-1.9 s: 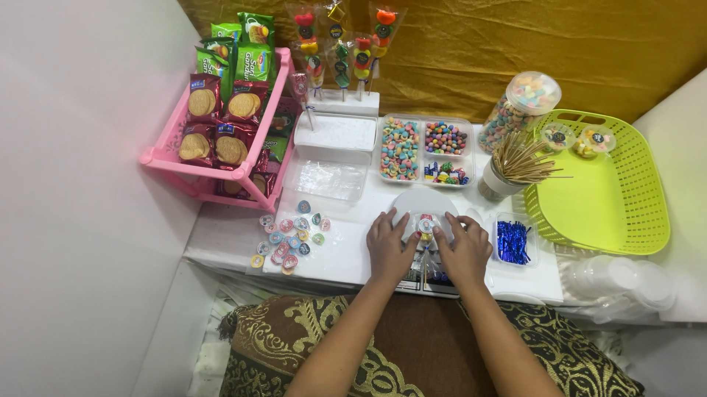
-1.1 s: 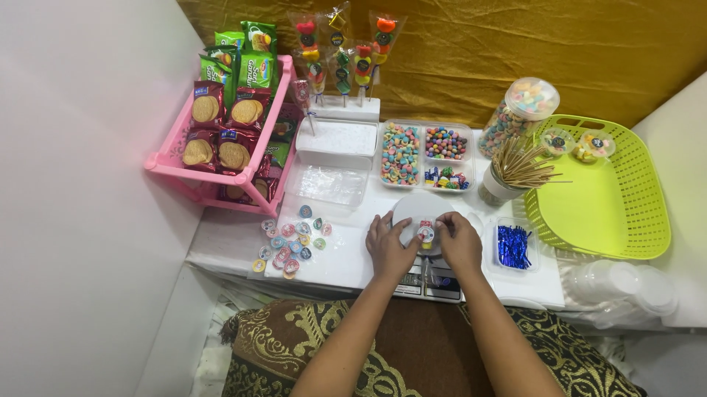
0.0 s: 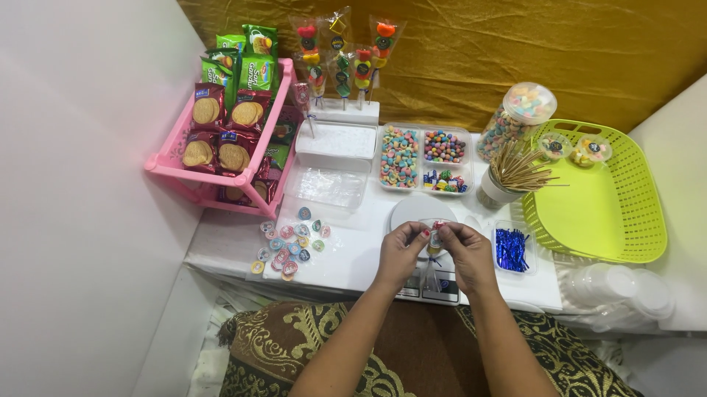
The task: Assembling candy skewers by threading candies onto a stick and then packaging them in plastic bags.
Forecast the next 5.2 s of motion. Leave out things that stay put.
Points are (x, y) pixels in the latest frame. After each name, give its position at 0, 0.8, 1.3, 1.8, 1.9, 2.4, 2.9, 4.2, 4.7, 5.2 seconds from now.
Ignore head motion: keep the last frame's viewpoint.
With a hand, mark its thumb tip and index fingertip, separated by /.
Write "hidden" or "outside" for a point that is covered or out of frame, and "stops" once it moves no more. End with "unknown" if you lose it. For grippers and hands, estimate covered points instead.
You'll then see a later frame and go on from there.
left hand: (432, 230)/(432, 231) (441, 235)/(432, 224) (436, 228)/(433, 216) (428, 224)/(421, 209) (436, 231)/(422, 210) (434, 233)/(417, 209) (444, 241)/(437, 225) (443, 239)/(437, 233) (440, 236)/(434, 231) (438, 251)/(434, 245)
right hand: (442, 226)/(441, 224) (436, 227)/(435, 225) (448, 221)/(444, 219) (427, 240)/(439, 212) (428, 243)/(441, 210) (431, 239)/(438, 213) (441, 230)/(447, 217) (432, 227)/(439, 199) (439, 216)/(442, 194) (439, 218)/(447, 194)

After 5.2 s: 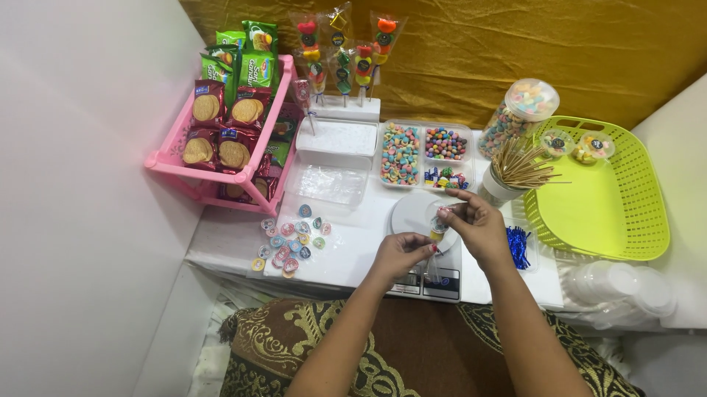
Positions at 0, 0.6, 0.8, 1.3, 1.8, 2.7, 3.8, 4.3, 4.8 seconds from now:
left hand: (437, 248)/(433, 242) (421, 248)/(419, 237) (415, 234)/(413, 224) (427, 241)/(420, 214) (426, 242)/(420, 213) (421, 233)/(426, 217) (422, 227)/(417, 211) (421, 229)/(418, 206) (435, 242)/(428, 208)
right hand: (439, 215)/(446, 191) (424, 216)/(427, 205) (436, 210)/(437, 201) (425, 229)/(422, 216) (426, 232)/(422, 214) (430, 229)/(429, 215) (429, 227)/(427, 210) stops

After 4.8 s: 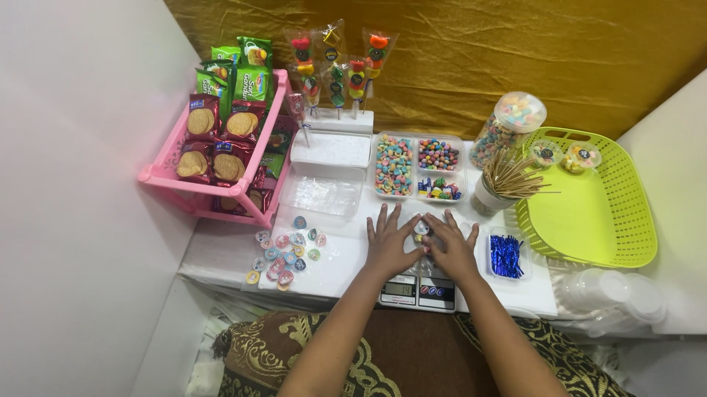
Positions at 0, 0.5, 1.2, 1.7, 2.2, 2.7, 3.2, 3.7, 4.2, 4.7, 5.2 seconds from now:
left hand: (428, 251)/(421, 217) (424, 246)/(413, 216) (411, 232)/(413, 220) (412, 237)/(416, 229) (413, 233)/(416, 225) (413, 238)/(414, 229) (412, 237)/(415, 228) (413, 236)/(414, 221) (414, 237)/(415, 225) (411, 238)/(414, 231) (410, 241)/(411, 233)
right hand: (423, 238)/(422, 217) (423, 238)/(426, 215) (422, 235)/(416, 224) (421, 238)/(421, 232) (426, 232)/(425, 226) (420, 237)/(419, 230) (418, 238)/(418, 229) (425, 235)/(425, 224) (424, 237)/(421, 227) (438, 243)/(417, 234) (437, 246)/(420, 239)

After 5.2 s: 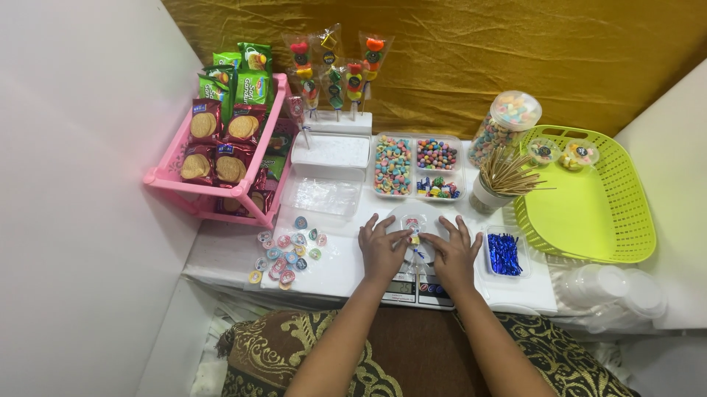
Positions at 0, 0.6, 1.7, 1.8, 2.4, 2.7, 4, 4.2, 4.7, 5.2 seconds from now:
left hand: (409, 240)/(411, 232) (408, 233)/(409, 221) (400, 247)/(414, 235) (401, 247)/(421, 237) (405, 252)/(424, 246) stops
right hand: (436, 244)/(419, 238) (437, 235)/(415, 221) (425, 262)/(421, 251) (426, 273)/(417, 257) (422, 269)/(416, 264) (422, 265)/(419, 264) (434, 266)/(440, 271) (437, 269)/(446, 278) (434, 268)/(437, 273) (438, 272)/(436, 274)

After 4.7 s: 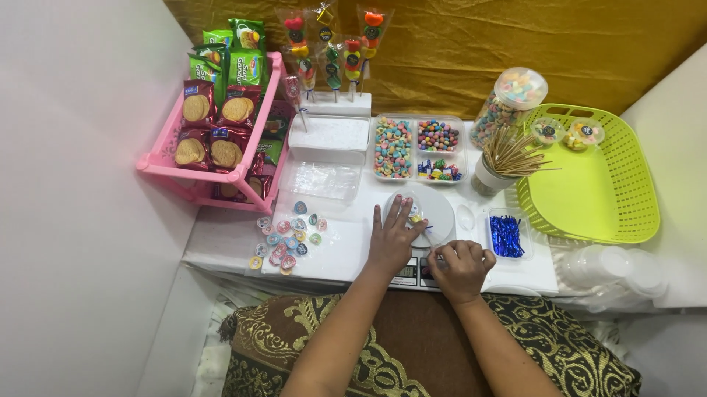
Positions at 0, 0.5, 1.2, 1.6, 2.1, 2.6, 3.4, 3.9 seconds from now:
bagged candy skewer with blue twist tie: (420, 223) (421, 225) (420, 223) (419, 222) (427, 219) (428, 219) (429, 218) (436, 205)
left hand: (408, 230)/(427, 225) (409, 232)/(427, 226) (409, 230)/(427, 225) (410, 231)/(427, 226) (407, 229)/(423, 205) (408, 220)/(426, 207) (424, 236)/(421, 233) (426, 224)/(420, 216)
right hand: (437, 250)/(440, 255) (440, 254)/(439, 256) (436, 250)/(443, 255) (432, 250)/(439, 252) (430, 247)/(434, 240) (434, 217)/(432, 205) (431, 233)/(430, 231) (431, 220)/(434, 214)

